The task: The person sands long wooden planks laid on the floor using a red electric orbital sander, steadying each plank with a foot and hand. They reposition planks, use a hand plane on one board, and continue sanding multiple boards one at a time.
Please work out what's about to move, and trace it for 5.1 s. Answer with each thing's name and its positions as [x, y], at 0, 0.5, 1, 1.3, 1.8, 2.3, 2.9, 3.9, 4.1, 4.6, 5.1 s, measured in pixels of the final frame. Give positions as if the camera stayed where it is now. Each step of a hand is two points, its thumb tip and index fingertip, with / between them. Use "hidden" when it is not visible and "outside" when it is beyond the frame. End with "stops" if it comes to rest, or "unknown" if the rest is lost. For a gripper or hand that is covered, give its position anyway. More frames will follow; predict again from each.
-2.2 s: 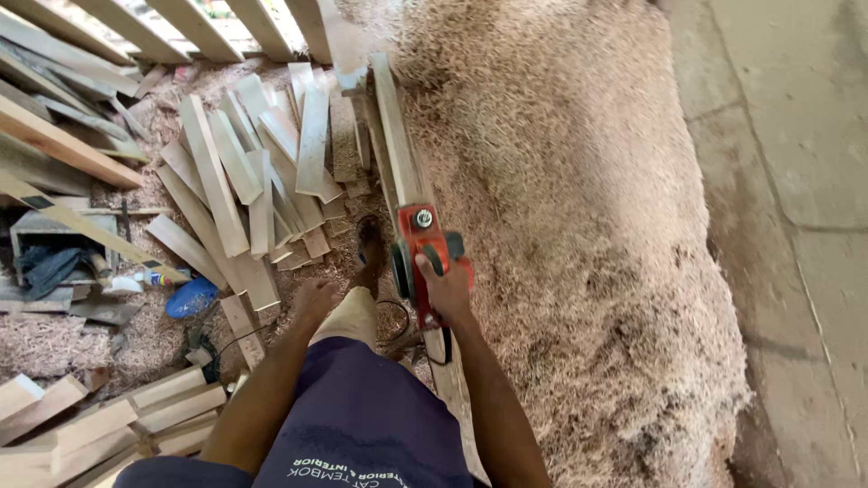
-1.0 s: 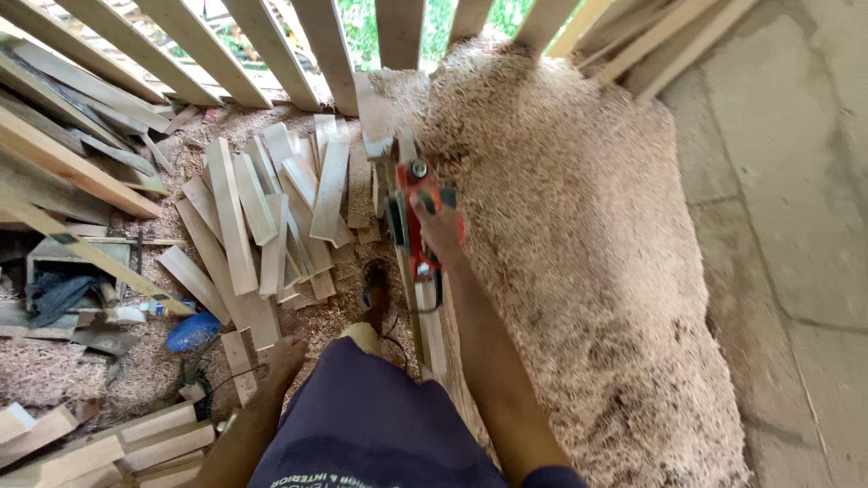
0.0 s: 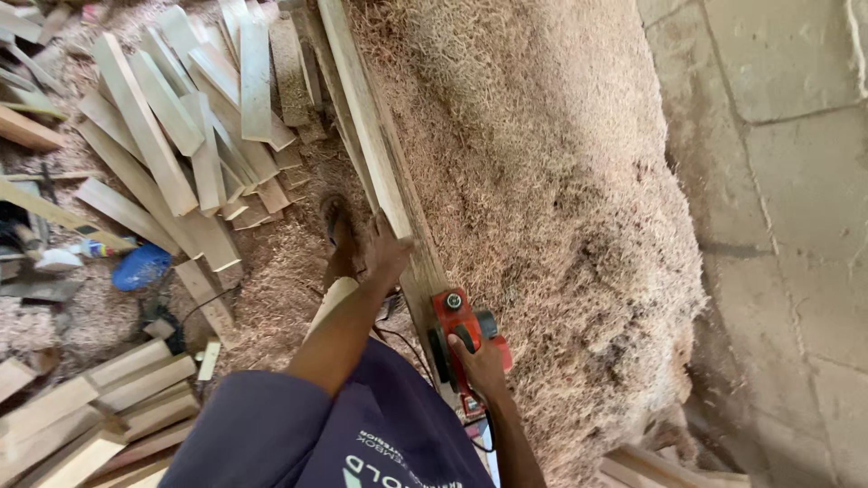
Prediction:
red electric planer: [468, 346] [475, 332] [474, 330] [470, 331] [467, 329] [420, 283] [386, 202] outside outside [388, 216] [388, 223]
pale wooden plank: [366, 115] [323, 65] [318, 9] [316, 6] [346, 93] [354, 107] [344, 82] [344, 105] stops
left hand: [412, 246]/[375, 216] [366, 178]/[330, 145] [365, 78]/[357, 96] [363, 74]/[333, 69] [407, 233]/[365, 197] [390, 255]/[369, 201] [387, 255]/[388, 223] [275, 206]/[241, 170] [278, 218]/[240, 190] [305, 263]/[276, 237] [321, 242]/[294, 211]
right hand: [452, 339]/[461, 340] [457, 309]/[474, 319] [459, 308]/[463, 309] [460, 312]/[465, 325] [457, 320]/[466, 328] [419, 304]/[425, 301] [381, 218]/[390, 225] outside outside [380, 213]/[386, 226] [380, 222]/[387, 233]

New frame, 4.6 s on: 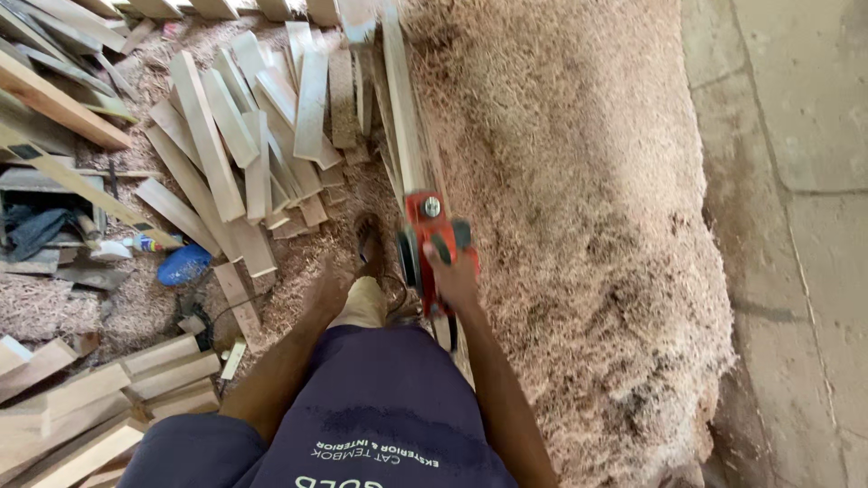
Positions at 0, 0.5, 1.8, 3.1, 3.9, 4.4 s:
red electric planer: [435, 251] [433, 258] outside [498, 382] stops
pale wooden plank: [406, 142] [406, 142] [406, 142] [407, 119] [410, 75] [401, 78]
left hand: [348, 284]/[324, 257] [366, 266]/[344, 235] [332, 180]/[321, 157] [447, 209]/[399, 173] [448, 137]/[408, 104] [428, 137]/[397, 115]
right hand: [428, 248]/[432, 260] [427, 256]/[431, 266] outside [488, 360]/[490, 366] [493, 354]/[497, 368] [494, 356]/[497, 366]

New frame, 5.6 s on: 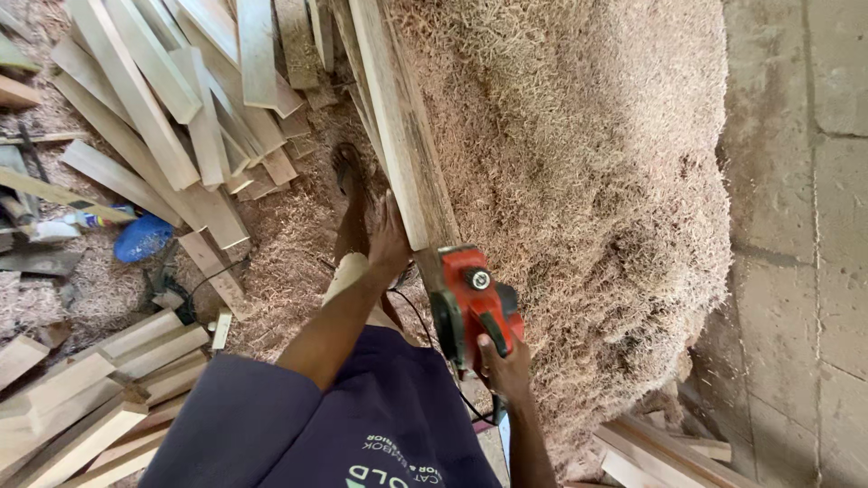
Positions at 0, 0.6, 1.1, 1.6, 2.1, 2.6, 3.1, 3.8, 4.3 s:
red electric planer: [475, 308] [426, 226] [405, 136] [376, 20] outside [400, 114] [429, 249] [388, 85] outside
pale wooden plank: [389, 115] [378, 79] outside outside stops
left hand: [419, 246]/[392, 193] [416, 243]/[417, 213] [352, 202]/[351, 157] [337, 113]/[343, 114] [302, 116]/[310, 120] [295, 5]/[294, 2] outside outside [318, 4]/outside
right hand: [480, 336]/[482, 338] [426, 247]/[428, 254] [400, 151]/[408, 169] [370, 24]/[381, 55] outside [394, 125]/[398, 122] [426, 280]/[431, 281] [385, 102]/[394, 114] outside

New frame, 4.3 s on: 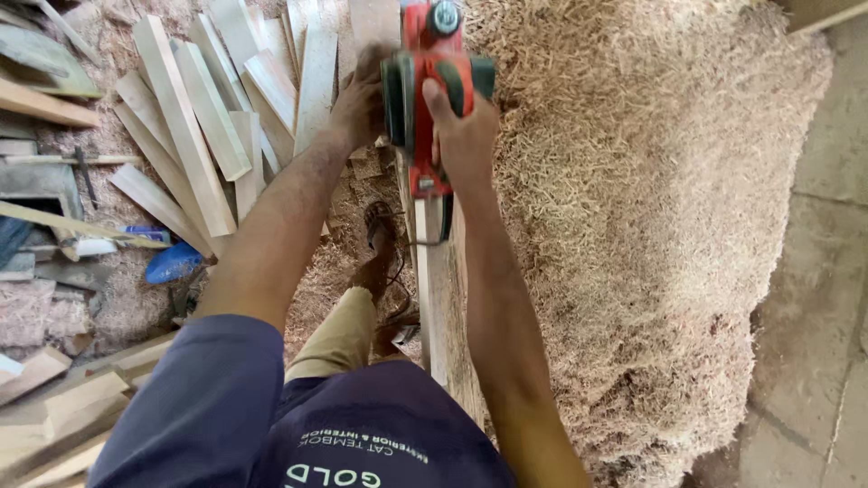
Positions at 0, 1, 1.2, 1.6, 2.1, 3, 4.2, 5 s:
red electric planer: [435, 92] [480, 444] [481, 436] [479, 435] [479, 439] [479, 434] [490, 470] [490, 470]
pale wooden plank: [431, 237] [438, 254] [434, 262] [454, 345] [458, 300] [454, 286] [435, 267] [437, 258]
left hand: [387, 116]/[404, 101] [443, 316]/[390, 281] [427, 313]/[403, 302] [436, 324]/[435, 308] [442, 272]/[442, 257] [438, 271]/[442, 260] [454, 302]/[414, 272] [401, 326]/[397, 310]
right hand: [428, 92]/[433, 105] [471, 440]/[476, 428] [471, 430]/[472, 435] [469, 424]/[469, 418] [467, 423]/[469, 421] [467, 422]/[470, 415] [425, 380]/[443, 353] outside

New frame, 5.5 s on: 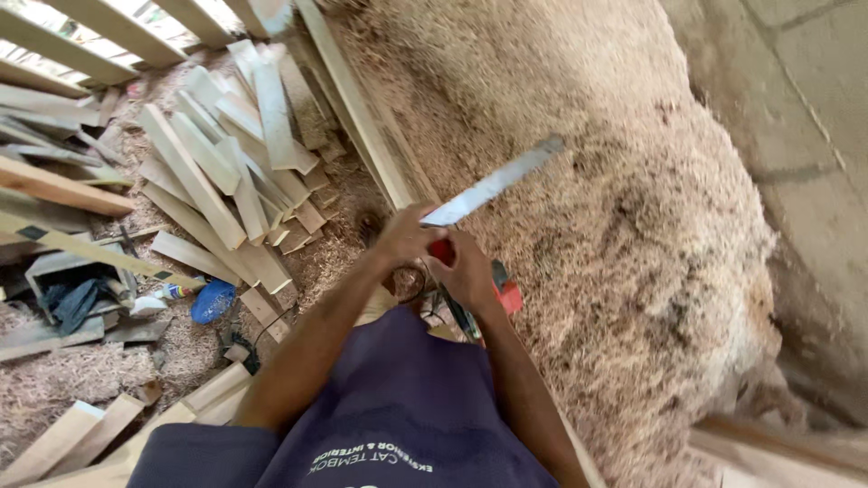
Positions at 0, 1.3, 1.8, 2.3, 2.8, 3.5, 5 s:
red electric planer: [475, 291] [475, 291] [475, 291] [475, 291] [475, 291] [474, 281] [405, 212]
pale wooden plank: [359, 115] [282, 25] outside outside [350, 100] [362, 121] [362, 121]
try square with red handle: [481, 194] outside outside outside [247, 14] [222, 241] [245, 245]
left hand: [448, 233]/[447, 218] [297, 55]/[311, 55] [304, 18]/[307, 9] outside [270, 114]/[265, 112] [232, 289]/[221, 291] [263, 286]/[254, 291]
right hand: [429, 258]/[441, 234] [305, 113]/[328, 111] [272, 79]/[293, 77] [291, 74]/[309, 71] [402, 220]/[423, 203] [453, 267]/[473, 259] [402, 205]/[418, 222]

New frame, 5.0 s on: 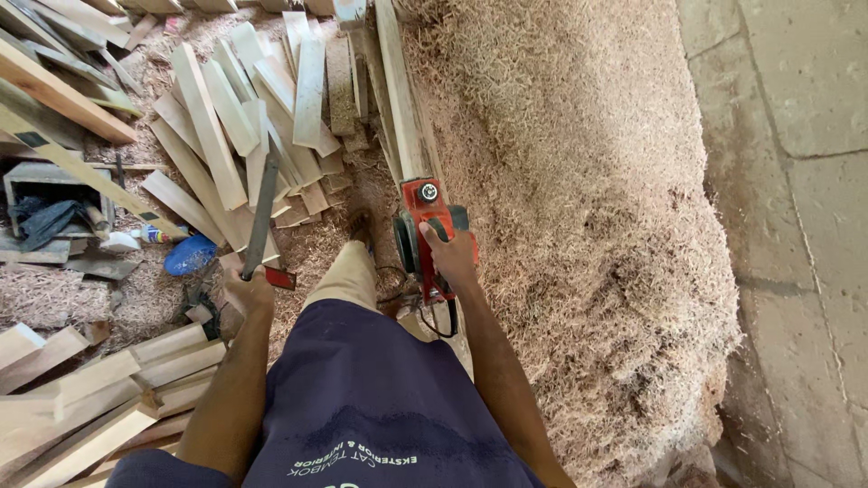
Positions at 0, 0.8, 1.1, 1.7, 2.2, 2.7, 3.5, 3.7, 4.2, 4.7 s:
red electric planer: [430, 237] [414, 149] [407, 115] [392, 41] [383, 4] [400, 13] [459, 345] [455, 342] [452, 363] [452, 363]
pale wooden plank: [404, 122] [404, 122] [404, 122] [404, 122] [404, 122] [404, 122] [404, 122] [404, 122] [404, 122] [363, 136]
try square with red handle: [262, 224] [275, 180] [274, 177] [257, 164] [256, 178] [252, 144] [285, 205] [321, 191] [550, 366] outside
left hand: [259, 264]/[248, 267] [270, 208]/[258, 208] [269, 209]/[261, 209] [250, 199]/[241, 202] [250, 210]/[242, 213] [247, 176]/[241, 179] [279, 246]/[268, 249] [307, 244]/[298, 243] [476, 341]/[477, 330] [411, 213]/[376, 182]
right hand: [423, 226]/[433, 245] [403, 135]/[414, 159] [397, 101]/[409, 125] [375, 17]/[388, 43] outside/[383, 3] [395, 2]/[401, 6] [455, 358]/[467, 349] [449, 356]/[470, 343] [459, 370]/[483, 362] [486, 455]/[478, 481]

